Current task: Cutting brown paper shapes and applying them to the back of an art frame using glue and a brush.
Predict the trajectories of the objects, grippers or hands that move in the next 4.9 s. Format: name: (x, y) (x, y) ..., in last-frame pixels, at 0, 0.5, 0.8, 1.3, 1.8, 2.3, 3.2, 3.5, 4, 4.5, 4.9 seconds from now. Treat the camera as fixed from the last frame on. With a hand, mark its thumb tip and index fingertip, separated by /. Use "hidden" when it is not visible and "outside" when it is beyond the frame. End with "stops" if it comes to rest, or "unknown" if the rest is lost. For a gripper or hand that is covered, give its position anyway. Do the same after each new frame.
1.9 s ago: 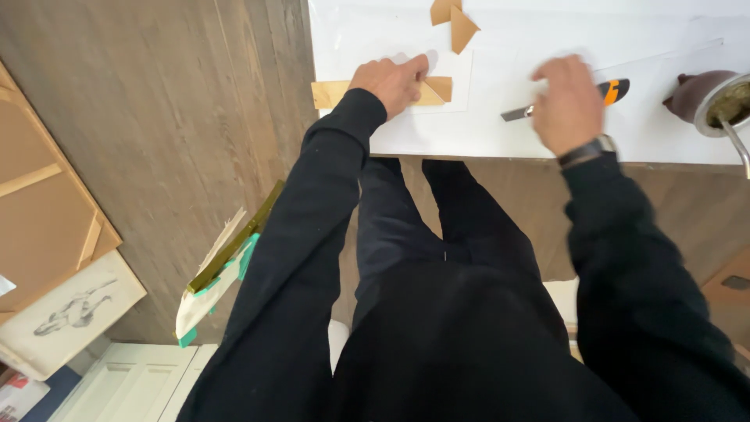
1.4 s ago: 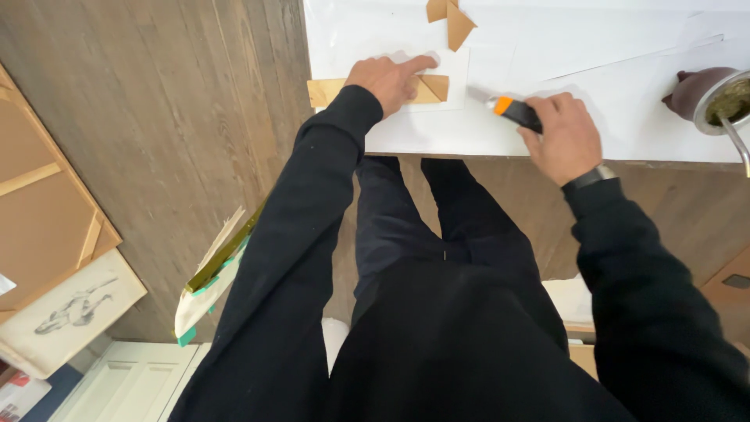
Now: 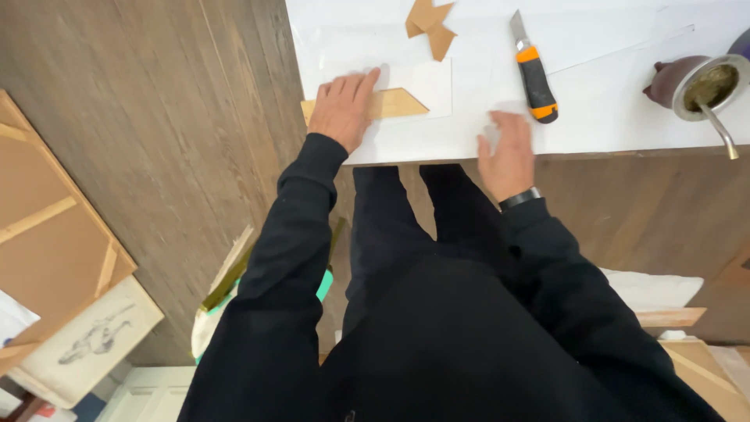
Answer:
wooden strip with angled end: (375, 105) (345, 37) stops
pointed glossy brown paper piece: hidden (398, 98) (396, 101) (394, 107) (392, 110) (395, 118) (465, 120) (467, 124) (497, 91) (495, 52) (484, 62)
small stack of brown paper shapes: hidden hidden hidden hidden hidden (403, 93) (415, 97) (422, 103) (403, 111) stops
left hand: (365, 107)/(375, 68) (337, 60)/(334, 16) (351, 67)/(350, 37) (378, 127)/(375, 95) (369, 129)/(360, 111) (381, 122)/(380, 112) (391, 102)/(390, 98) (410, 108)/(408, 100) (463, 107)/(440, 76) (485, 70)/(472, 44) (475, 80)/(461, 53)
right hand: (482, 139)/(491, 113) (397, 110)/(418, 86) (398, 110)/(414, 99) (400, 117)/(412, 105) (400, 119)/(411, 101) (407, 123)/(399, 119) (465, 127)/(464, 136) (470, 131)/(473, 140) (498, 97)/(499, 107) outside outside

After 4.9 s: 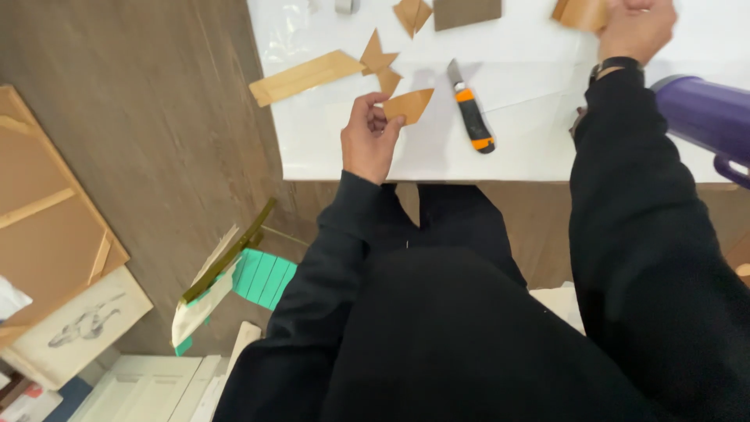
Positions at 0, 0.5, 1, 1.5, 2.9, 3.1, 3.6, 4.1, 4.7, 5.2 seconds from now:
pointed glossy brown paper piece: (408, 105) (385, 128) (354, 162) (351, 171) (386, 152) (385, 152) (400, 155) (397, 170) (392, 175) (373, 165)
small stack of brown paper shapes: (354, 137) (354, 137) (354, 137) (354, 137) (354, 137) (358, 135) (367, 136) (376, 148) (374, 148) (357, 137)
rectangular brown paper strip: (580, 13) (444, 140) (399, 170) (403, 183) (579, 59) stops
left hand: (401, 120)/(388, 97) (372, 142)/(357, 119) (344, 176)/(328, 159) (341, 185)/(326, 167) (374, 161)/(367, 149) (354, 154)/(348, 145) (358, 140)/(355, 129) (378, 128)/(384, 110) (373, 141)/(376, 136) (360, 170)/(363, 164)
right hand: outside/(636, 2) (468, 128)/(475, 118) (416, 169)/(430, 157) (423, 179)/(432, 165) (410, 156)/(413, 147) (394, 162)/(397, 163) (404, 165)/(403, 169) (400, 181)/(398, 183) (394, 186)/(392, 188) (373, 176)/(379, 179)

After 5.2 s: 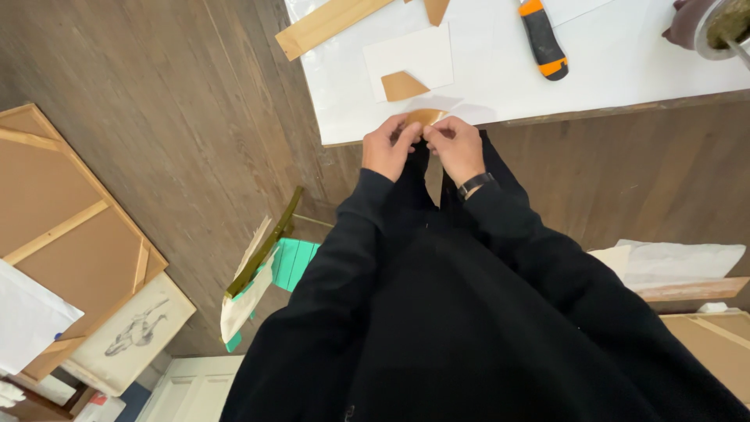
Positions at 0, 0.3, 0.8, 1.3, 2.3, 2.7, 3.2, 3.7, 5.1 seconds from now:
pointed glossy brown paper piece: (424, 117) (368, 128) (370, 124) (343, 132) (364, 130) (406, 137) (663, 230) outside outside
small stack of brown paper shapes: (403, 86) (398, 85) (387, 88) (368, 95) (430, 141) (455, 159) (644, 245) outside outside
left hand: (410, 124)/(412, 118) (363, 135)/(358, 124) (361, 128)/(357, 124) (336, 135)/(334, 133) (355, 131)/(351, 129) (395, 132)/(400, 123) (655, 222)/(697, 194) outside outside
right hand: (425, 130)/(431, 133) (412, 104)/(407, 62) (413, 102)/(417, 86) (377, 83)/(380, 69) (393, 89)/(395, 89) (453, 148)/(465, 143) (656, 242)/(666, 238) outside outside

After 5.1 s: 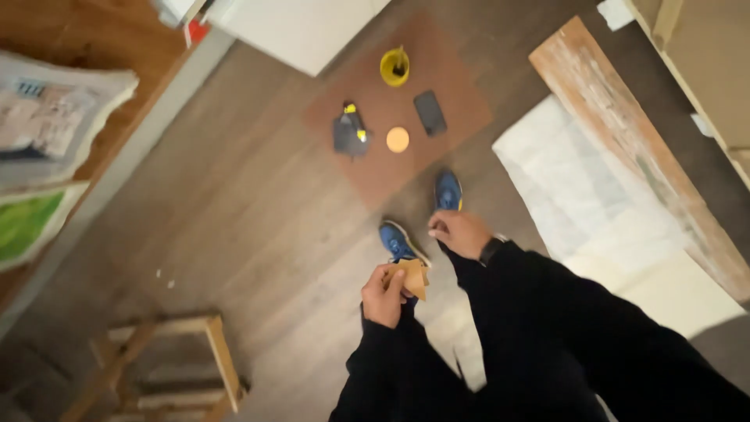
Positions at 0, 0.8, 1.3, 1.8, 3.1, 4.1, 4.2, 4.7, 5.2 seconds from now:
pointed glossy brown paper piece: (410, 278) (441, 125) (640, 219) (635, 217) (625, 177) (510, 165) (509, 164) (553, 150) (713, 165)
small stack of brown paper shapes: (414, 281) (441, 134) (636, 224) (625, 217) (603, 173) (501, 165) (500, 165) (543, 151) (700, 168)
yellow glue tub: (395, 68) (440, 68) (592, 181) outside outside stops
foam brush with wooden handle: (400, 62) (400, 62) (652, 194) outside outside stops
translucent white fabric sheet: (586, 193) (586, 193) (586, 193) (586, 193) (586, 193) (701, 265) (704, 266) outside outside
left hand: (402, 269)/(403, 268) (434, 116)/(434, 114) (638, 204)/(640, 199) (644, 211)/(637, 205) (622, 164)/(618, 167) (511, 154)/(500, 153) (506, 154)/(497, 155) (561, 141)/(552, 137) (722, 153)/(714, 150)
right hand: (434, 229)/(434, 223) (444, 109)/(444, 117) (579, 261)/(601, 252) (701, 329)/(718, 318) (699, 380)/(694, 383) (647, 375)/(638, 379) (641, 371)/(628, 374) outside outside

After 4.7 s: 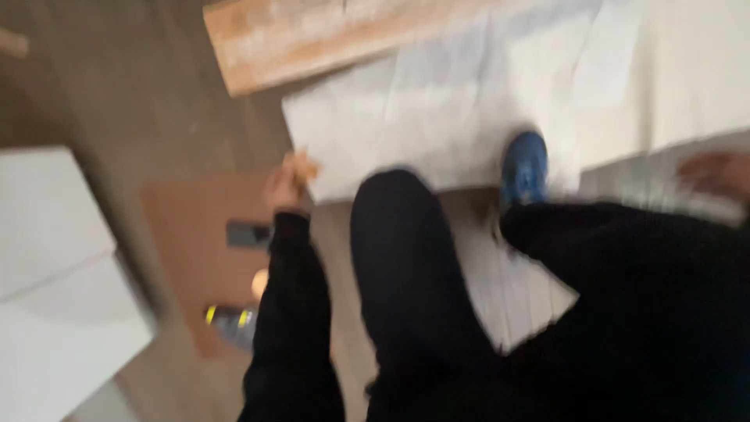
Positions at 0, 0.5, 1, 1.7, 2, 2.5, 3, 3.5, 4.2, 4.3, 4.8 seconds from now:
pointed glossy brown paper piece: (302, 168) (372, 29) outside outside outside outside outside outside outside stops
small stack of brown paper shapes: (305, 170) (376, 39) (419, 9) (334, 10) stops
left hand: (294, 159)/(291, 161) (359, 19)/(355, 23) outside outside outside (387, 11)/outside outside outside outside outside outside
right hand: (689, 173)/(683, 172) (483, 16)/(483, 17) outside/(433, 2) outside outside outside outside outside outside outside outside

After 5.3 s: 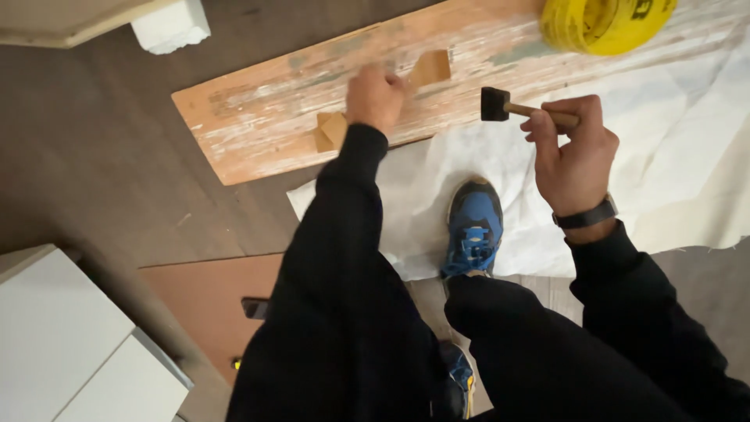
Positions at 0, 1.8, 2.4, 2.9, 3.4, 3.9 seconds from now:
pointed glossy brown paper piece: (430, 68) (413, 66) (436, 90) outside hidden hidden
left hand: (399, 83)/(399, 91) (411, 121)/(416, 92) (422, 111)/(413, 105) outside unknown

